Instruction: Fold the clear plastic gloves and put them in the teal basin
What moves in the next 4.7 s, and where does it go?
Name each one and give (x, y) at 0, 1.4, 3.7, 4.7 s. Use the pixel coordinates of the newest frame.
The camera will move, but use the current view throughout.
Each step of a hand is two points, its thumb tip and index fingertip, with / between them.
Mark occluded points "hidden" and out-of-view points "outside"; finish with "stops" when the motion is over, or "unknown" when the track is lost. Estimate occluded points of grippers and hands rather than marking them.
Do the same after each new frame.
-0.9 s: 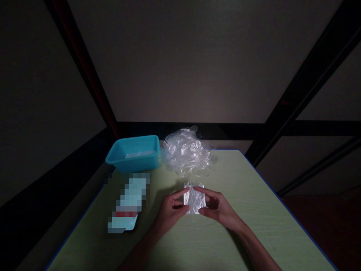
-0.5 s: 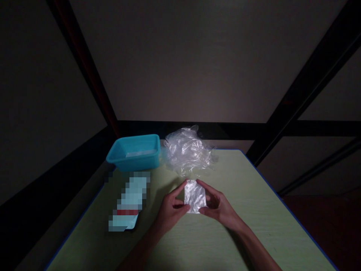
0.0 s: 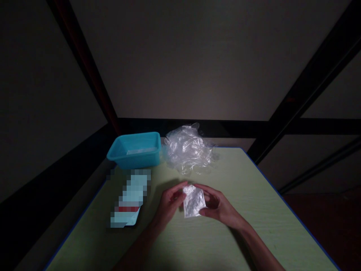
folded clear plastic glove: (194, 201) (194, 202) hidden (131, 151)
left hand: (189, 194)/(188, 182) (191, 197)/(192, 184) (164, 165)/(166, 157) (172, 171)/(172, 163)
right hand: (200, 216)/(193, 186) (196, 214)/(189, 195) unknown

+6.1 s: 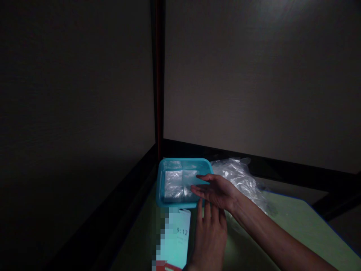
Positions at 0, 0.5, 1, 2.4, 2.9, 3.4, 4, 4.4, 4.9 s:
clear plastic glove: hidden hidden hidden hidden (256, 247) outside outside outside outside
left hand: (222, 219)/(218, 207) (222, 220)/(218, 207) (216, 215)/(217, 201) (237, 250)/(245, 232) (253, 264)/(249, 257) (255, 270)/(246, 264) outside outside/(244, 232) outside/(229, 217)
right hand: (198, 180)/(199, 175) (197, 178)/(198, 174) (224, 186)/(221, 177) (259, 238)/(245, 210) outside outside outside outside outside

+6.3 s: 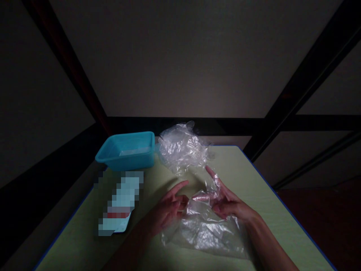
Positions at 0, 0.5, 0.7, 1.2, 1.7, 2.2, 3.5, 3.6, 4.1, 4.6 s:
clear plastic glove: (204, 226) (202, 229) (199, 228) (201, 226) (203, 232) (195, 223) (193, 219) (192, 219) (194, 220) (196, 224)
left hand: (181, 200)/(188, 183) (186, 203)/(198, 202) (186, 215)/(196, 198) (172, 215)/(187, 189) (170, 188)/(188, 189) (171, 181)/(171, 172) (164, 181)/(161, 178) (165, 181)/(163, 178) (167, 182)/(166, 177) (174, 186)/(174, 177)
right hand: (216, 214)/(205, 168) (216, 218)/(202, 173) (216, 218)/(201, 173) (220, 231)/(198, 220) (229, 221)/(210, 196) (213, 203)/(202, 176) (212, 191)/(203, 184) (202, 211)/(192, 195) (192, 261)/(184, 226) outside/(184, 239)

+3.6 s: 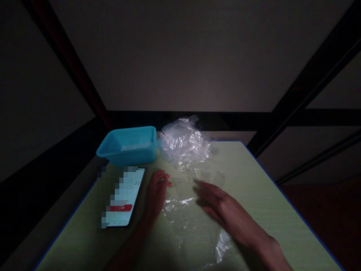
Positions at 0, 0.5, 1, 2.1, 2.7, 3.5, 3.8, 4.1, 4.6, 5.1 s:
clear plastic glove: (195, 215) (197, 215) (198, 219) (199, 227) stops
left hand: (167, 176)/(164, 173) (169, 178)/(167, 173) (176, 182)/(176, 173) (202, 228)/(200, 205) (189, 222)/(189, 199) (224, 253)/(217, 219) stops
right hand: (204, 207)/(194, 191) (194, 254)/(186, 221) (196, 269)/(186, 234) (207, 226)/(202, 204) (205, 236)/(205, 212) (211, 194)/(214, 190) (218, 180)/(217, 164) (216, 188)/(205, 183) (194, 192)/(189, 186) (191, 191)/(191, 176)

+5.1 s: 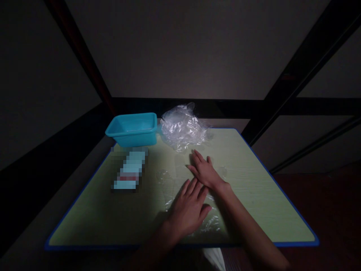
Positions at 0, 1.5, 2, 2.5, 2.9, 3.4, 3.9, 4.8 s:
clear plastic glove: (193, 192) (192, 197) (199, 225) (192, 188) (192, 192) (196, 195) (197, 187) (195, 191)
left hand: (213, 207)/(209, 187) (167, 180)/(173, 175) (156, 179)/(161, 176) (149, 160)/(162, 167) (170, 163)/(171, 155) (194, 154)/(193, 150) (191, 154)/(194, 156) (188, 173)/(194, 176)
right hand: (188, 166)/(188, 155) (174, 235)/(164, 220) (217, 200)/(205, 210) unknown

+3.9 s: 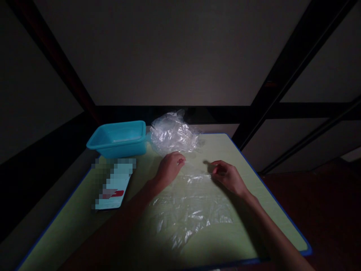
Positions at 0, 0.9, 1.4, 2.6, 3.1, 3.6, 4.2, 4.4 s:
left hand: (182, 163)/(185, 165) (179, 184)/(185, 188) (175, 200)/(190, 191) (196, 198)/(194, 180) (196, 199)/(194, 180) (174, 221)/(185, 212) (171, 230)/(182, 226) (174, 233)/(182, 224)
right hand: (213, 175)/(210, 167) (215, 179)/(211, 172) (205, 188)/(194, 178) (198, 191)/(200, 176) (204, 191)/(206, 175) (205, 192)/(207, 173) (190, 238)/(186, 235) (188, 229)/(184, 232)

